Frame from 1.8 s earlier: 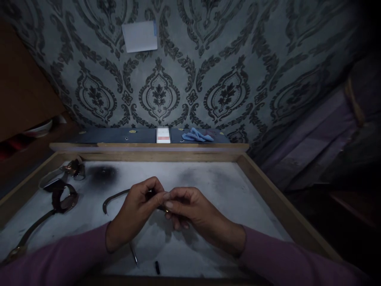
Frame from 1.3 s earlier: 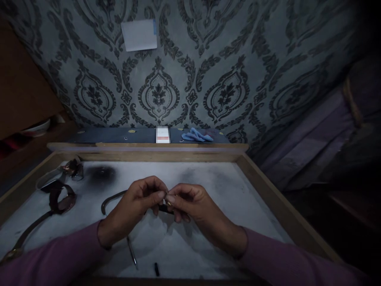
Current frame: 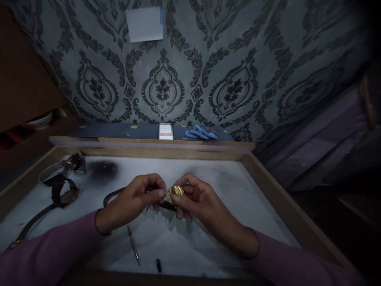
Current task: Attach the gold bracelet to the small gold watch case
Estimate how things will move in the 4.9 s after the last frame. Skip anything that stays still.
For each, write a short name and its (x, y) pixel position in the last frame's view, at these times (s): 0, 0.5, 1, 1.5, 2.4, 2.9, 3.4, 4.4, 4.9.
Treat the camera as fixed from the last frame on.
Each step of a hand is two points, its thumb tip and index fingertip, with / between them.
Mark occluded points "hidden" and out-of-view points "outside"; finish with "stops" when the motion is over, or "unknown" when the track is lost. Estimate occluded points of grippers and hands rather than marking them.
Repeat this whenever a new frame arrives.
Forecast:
right hand: (169, 194)/(175, 193) (171, 192)/(170, 186) (173, 190)/(175, 188) (173, 191)/(176, 189) (172, 192)/(175, 191) (172, 190)/(175, 191) (172, 196)/(170, 192) stops

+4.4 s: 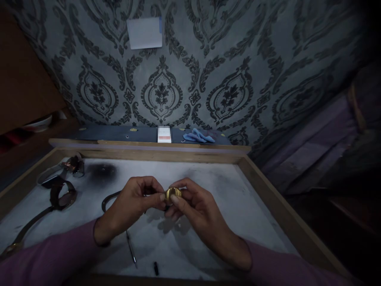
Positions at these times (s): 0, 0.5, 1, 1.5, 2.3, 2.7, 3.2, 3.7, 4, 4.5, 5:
left hand: (172, 198)/(165, 198) (171, 197)/(165, 198) (170, 199)/(164, 199) (173, 199)/(164, 199) (173, 201)/(163, 199) (170, 201)/(164, 200) (167, 202)/(164, 203) (171, 203)/(163, 202) (170, 203)/(162, 201) (170, 204)/(161, 203) (167, 204)/(162, 207)
right hand: (170, 194)/(169, 194) (168, 194)/(169, 195) (167, 195)/(169, 193) (167, 194)/(169, 194) (165, 196)/(168, 196) (164, 195)/(167, 197) (164, 198)/(166, 198) (165, 196)/(168, 197) (164, 196)/(167, 197) (161, 200)/(164, 200) (160, 202)/(164, 207)

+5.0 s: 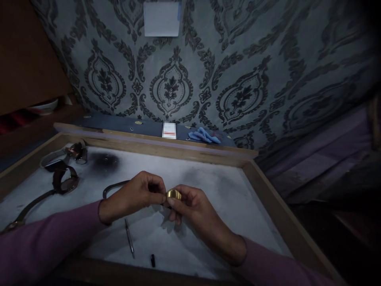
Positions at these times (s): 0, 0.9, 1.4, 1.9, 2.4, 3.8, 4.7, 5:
thin metal screwdriver tool: (129, 238) (129, 238) (129, 238) (129, 238) (125, 242) (143, 210) (154, 215) (154, 218)
left hand: (170, 200)/(165, 202) (170, 202)/(164, 199) (171, 203)/(165, 197) (161, 199)/(156, 198) (124, 233)/(123, 241) (146, 205)/(146, 205) (159, 208)/(162, 205) (159, 211)/(160, 216)
right hand: (164, 197)/(167, 203) (165, 194)/(171, 207) (165, 194)/(174, 208) (166, 193)/(173, 209) (163, 198)/(172, 213) (162, 201)/(171, 215) (164, 198)/(173, 213) (166, 197)/(175, 212)

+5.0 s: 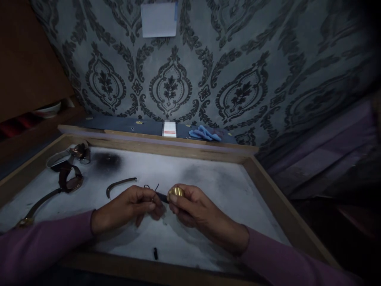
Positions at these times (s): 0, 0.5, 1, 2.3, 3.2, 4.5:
small gold watch case: (176, 193) (175, 193) (175, 195) (173, 197) (173, 198) (173, 201)
thin metal screwdriver tool: (156, 211) (153, 198) (159, 199) (159, 201) (159, 202) (159, 206)
left hand: (161, 206)/(162, 211) (156, 197)/(158, 204) (158, 202)/(160, 211) (159, 204)/(159, 214) (159, 204)/(160, 215) (158, 206)/(157, 220)
right hand: (166, 192)/(176, 207) (166, 194)/(175, 208) (163, 197)/(174, 208) (162, 199)/(174, 211) (162, 200)/(172, 211) (163, 209)/(173, 214)

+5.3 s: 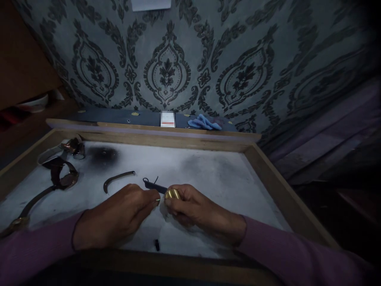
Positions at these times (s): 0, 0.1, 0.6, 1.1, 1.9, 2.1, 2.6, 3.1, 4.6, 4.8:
small gold watch case: (172, 195) (172, 195) (172, 196) (172, 197) (168, 195) (168, 194) (177, 180) (187, 170) (181, 182) (180, 184)
thin metal screwdriver tool: (157, 201) (157, 201) (157, 203) (158, 203) (159, 205) (158, 204) (132, 166) (112, 164) (115, 162) (121, 205)
left hand: (156, 201)/(155, 215) (156, 201)/(153, 215) (155, 204)/(151, 218) (142, 209)/(149, 221) (145, 205)/(152, 218) (150, 204)/(154, 217) (136, 172)/(134, 179) (121, 167)/(116, 170) (122, 168)/(119, 164) (134, 208)/(129, 207)
right hand: (160, 202)/(175, 208) (160, 202)/(175, 208) (162, 205)/(177, 208) (162, 208)/(177, 209) (162, 195)/(175, 209) (162, 193)/(174, 206) (169, 180)/(178, 193) (177, 171)/(192, 183) (170, 185)/(173, 192) (169, 188)/(173, 194)

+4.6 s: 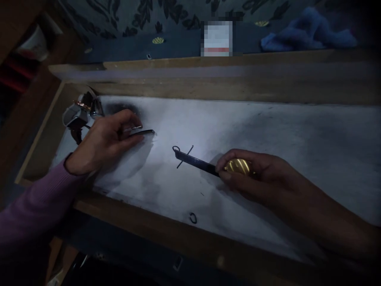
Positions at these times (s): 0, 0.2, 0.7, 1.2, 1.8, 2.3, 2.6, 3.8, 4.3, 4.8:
small gold watch case: (238, 168) (236, 171) (254, 152) (264, 147) (271, 142) (257, 142) (251, 145) (249, 153) (245, 153) (240, 152)
thin metal screwdriver tool: (134, 129) (147, 181) (172, 160) (174, 156) (170, 158) (171, 143) (168, 143) hidden (78, 96) (79, 103)
flat black watch strap: (199, 164) (199, 164) (202, 164) (199, 167) (197, 163) (192, 139) stops
left hand: (144, 138)/(139, 131) (163, 186)/(157, 183) (173, 164)/(180, 156) (173, 158)/(177, 156) (168, 157)/(166, 160) (170, 144)/(173, 144) (171, 146)/(170, 143) unknown
right hand: (216, 170)/(218, 179) (214, 176)/(219, 182) (231, 155)/(229, 157) (243, 150)/(237, 148) (256, 138)/(242, 140) (243, 142)/(231, 139) (240, 146)/(223, 141) (229, 151)/(222, 157) unknown

